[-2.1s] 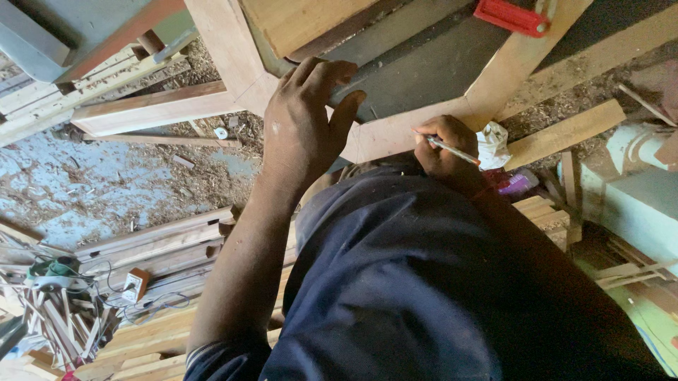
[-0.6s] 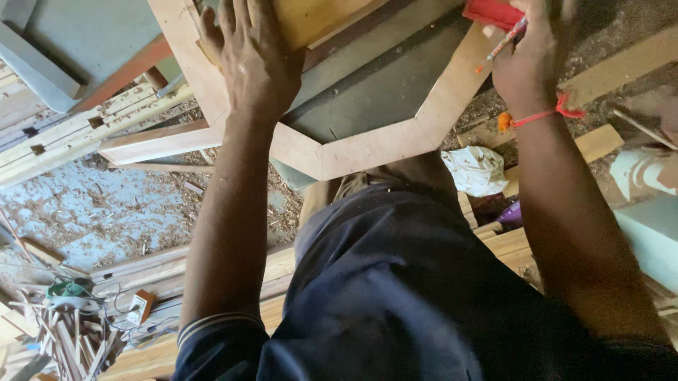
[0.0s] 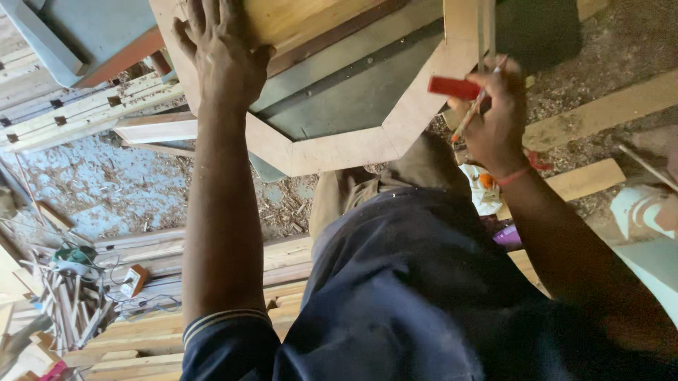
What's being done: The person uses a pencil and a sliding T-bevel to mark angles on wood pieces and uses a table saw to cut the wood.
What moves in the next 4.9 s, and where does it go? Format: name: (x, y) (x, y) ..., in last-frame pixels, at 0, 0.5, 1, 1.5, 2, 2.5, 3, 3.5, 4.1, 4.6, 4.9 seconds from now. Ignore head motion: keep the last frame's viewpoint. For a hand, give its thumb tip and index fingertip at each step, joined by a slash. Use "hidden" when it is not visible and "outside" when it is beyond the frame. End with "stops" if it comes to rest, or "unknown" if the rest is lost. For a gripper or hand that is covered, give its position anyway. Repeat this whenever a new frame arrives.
white and orange pencil: (471, 111) (422, 171) (443, 177) (455, 176) (463, 179) (465, 178) (470, 180) (464, 177) (463, 175) (460, 181) (480, 203)
red-handled sliding T-bevel: (458, 88) (416, 167) (414, 163) (422, 159) (435, 159) (442, 157) (444, 158) (438, 156) (434, 155) (424, 163) (421, 181)
thick wooden block: (302, 19) (284, 15) stops
left hand: (265, 54)/outside (402, 187)/(408, 128) (392, 166)/(409, 134) (404, 179)/(414, 139) (400, 167)/(417, 140) (406, 178)/(420, 144) (399, 167)/(421, 142) (401, 168)/(419, 142) (399, 163)/(417, 139) (403, 178)/(416, 142) (398, 188)/(398, 162)
right hand: (451, 97)/(473, 81) (399, 181)/(413, 157) (425, 154)/(451, 148) (426, 156)/(417, 148) (437, 152)/(429, 145) (438, 150)/(429, 144) (443, 150)/(429, 145) (439, 148)/(426, 142) (437, 149)/(423, 145) (432, 159)/(433, 148) (428, 185)/(429, 173)

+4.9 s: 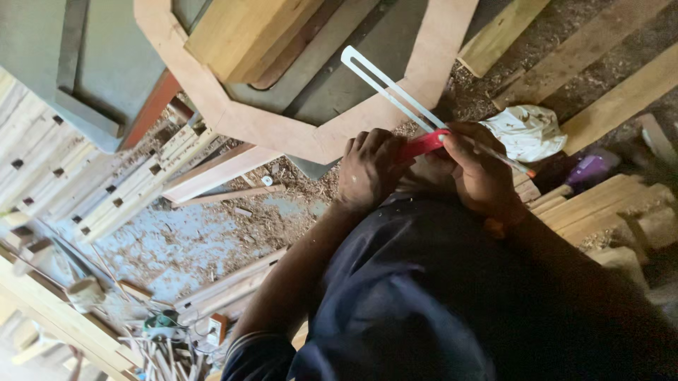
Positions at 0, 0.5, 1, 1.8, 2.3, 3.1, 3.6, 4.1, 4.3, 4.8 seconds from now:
white and orange pencil: (498, 157) (460, 192) (444, 171) (427, 169) (443, 167) (483, 153) (494, 146) (500, 150) (498, 148) (486, 151)
red-handled sliding T-bevel: (423, 145) (429, 155) (421, 155) (398, 151) (414, 144) (461, 120) (472, 106) (482, 111) (476, 110) (461, 117)
thick wooden block: (249, 34) (249, 34) (249, 34) (249, 34) (249, 34) (343, 24) (339, 26) (367, 44) (366, 43) (356, 12)
octagonal plywood frame template: (305, 44) (305, 44) (305, 44) (335, 52) (308, 23) stops
left hand: (411, 164)/(405, 139) (415, 170)/(419, 141) (333, 150)/(332, 138) (265, 124)/(222, 125) (270, 89)/(193, 73) (317, 73)/(303, 53) (338, 93)/(289, 32) (331, 101)/(319, 72) (334, 105)/(323, 73) (350, 95)/(285, 10)
right hand: (440, 152)/(437, 141) (416, 171)/(416, 144) (420, 149)/(415, 137) (406, 158)/(395, 139) (421, 152)/(414, 129) (458, 130)/(467, 108) (467, 116)/(477, 94) (471, 119)/(485, 101) (472, 122)/(483, 103) (458, 126)/(461, 105)

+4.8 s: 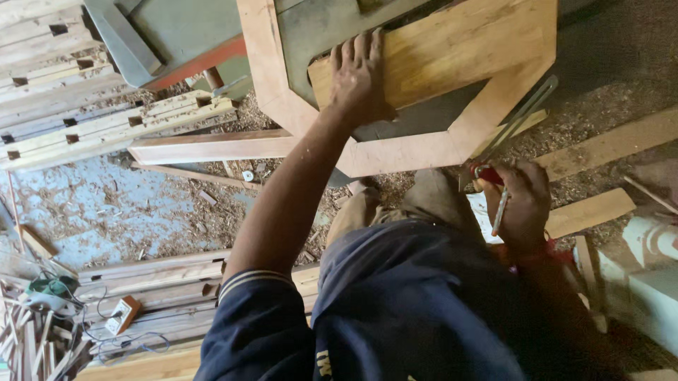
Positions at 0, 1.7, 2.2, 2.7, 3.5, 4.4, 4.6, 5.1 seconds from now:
white and orange pencil: (500, 210) (512, 230) (499, 228) (432, 210) (434, 197) (451, 175) (460, 166) (461, 159)
red-handled sliding T-bevel: (488, 175) (502, 191) (484, 190) (406, 184) (410, 178) (417, 171) (419, 165) (398, 168)
thick wooden block: (434, 55) (415, 28) outside outside stops
octagonal plywood frame template: (394, 44) (394, 44) (394, 44) (394, 44) (421, 93) (403, 80) (408, 73) (406, 52)
left hand: (395, 120)/(375, 26) (374, 64)/(357, 21) unknown
right hand: (482, 181)/(493, 165) (494, 198)/(510, 183) (479, 196)/(489, 180) (415, 193)/(409, 175) (423, 187)/(417, 172) (434, 170)/(421, 158) (437, 169)/(427, 154) (433, 162)/(436, 148)

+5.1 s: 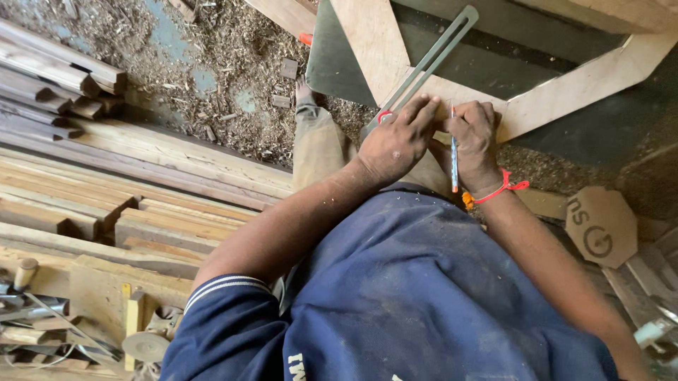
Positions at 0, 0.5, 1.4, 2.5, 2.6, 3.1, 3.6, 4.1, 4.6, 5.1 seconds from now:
white and orange pencil: (453, 155) (454, 152) (454, 149) (458, 72) (457, 73) (454, 74) stops
right hand: (426, 138)/(444, 128) (428, 136)/(441, 126) (429, 130)/(444, 124) (441, 61)/(440, 38) (440, 63)/(439, 40) (436, 64)/(437, 41) (436, 64)/(433, 40) (435, 59)/(432, 37) stops

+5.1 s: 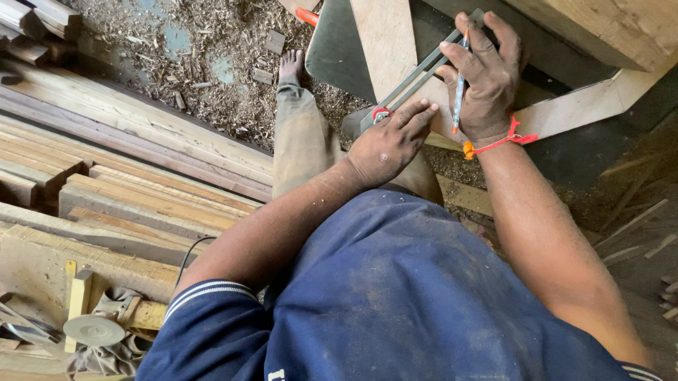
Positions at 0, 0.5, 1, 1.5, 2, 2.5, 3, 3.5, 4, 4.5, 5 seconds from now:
white and orange pencil: (460, 87) (461, 86) (462, 86) (461, 87) (464, 86) (492, 189) (562, 259) (567, 238) (568, 219) (585, 239) (576, 237)
red-handled sliding T-bevel: (383, 115) (384, 115) (384, 116) (385, 116) (385, 116) (432, 114) (528, 201) (549, 192) (550, 175) (571, 189) (563, 186)
thick wooden block: (604, 29) (604, 29) (604, 29) (604, 29) (604, 29) (604, 29) (604, 29) outside outside (570, 26) (564, 43)
left hand: (419, 145)/(426, 122) (418, 146)/(426, 125) (418, 146)/(426, 125) (417, 146)/(425, 125) (415, 146)/(426, 125) (433, 180)/(441, 166) (546, 124)/(637, 33) (487, 23)/outside (475, 28)/outside (487, 65)/outside (576, 5)/outside
right hand: (441, 70)/(444, 49) (440, 70)/(446, 49) (442, 70)/(448, 50) (442, 69)/(448, 51) (443, 72)/(452, 46) (465, 169)/(462, 147) (555, 222)/(558, 210) (567, 210)/(574, 208) (572, 190)/(573, 189) (590, 208)/(597, 211) (575, 210)/(579, 211)

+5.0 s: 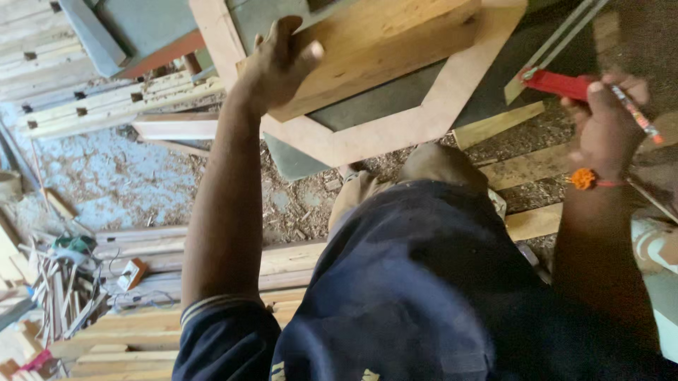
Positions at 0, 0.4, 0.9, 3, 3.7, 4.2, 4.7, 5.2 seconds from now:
white and orange pencil: (636, 113) (635, 114) hidden hidden (666, 61) (663, 37) hidden hidden
red-handled sliding T-bevel: (557, 85) (561, 87) (589, 85) (620, 24) (580, 51) (583, 37) (577, 38) (589, 53)
thick wooden block: (366, 53) (374, 52) (381, 94) (394, 66) stops
left hand: (322, 55)/(300, 19) (333, 79)/(312, 24) (347, 140)/(341, 109) (236, 132)/(231, 119) (287, 146)/(275, 134) (293, 155)/(282, 144) (297, 159)/(281, 147) (338, 115)/(304, 74)
right hand: (598, 93)/(607, 88) (597, 93)/(614, 88) (625, 104)/(631, 96) (675, 44)/(655, 32) (633, 68)/(644, 59) (636, 50)/(644, 40) (632, 50)/(641, 38) (640, 69)/(651, 61)

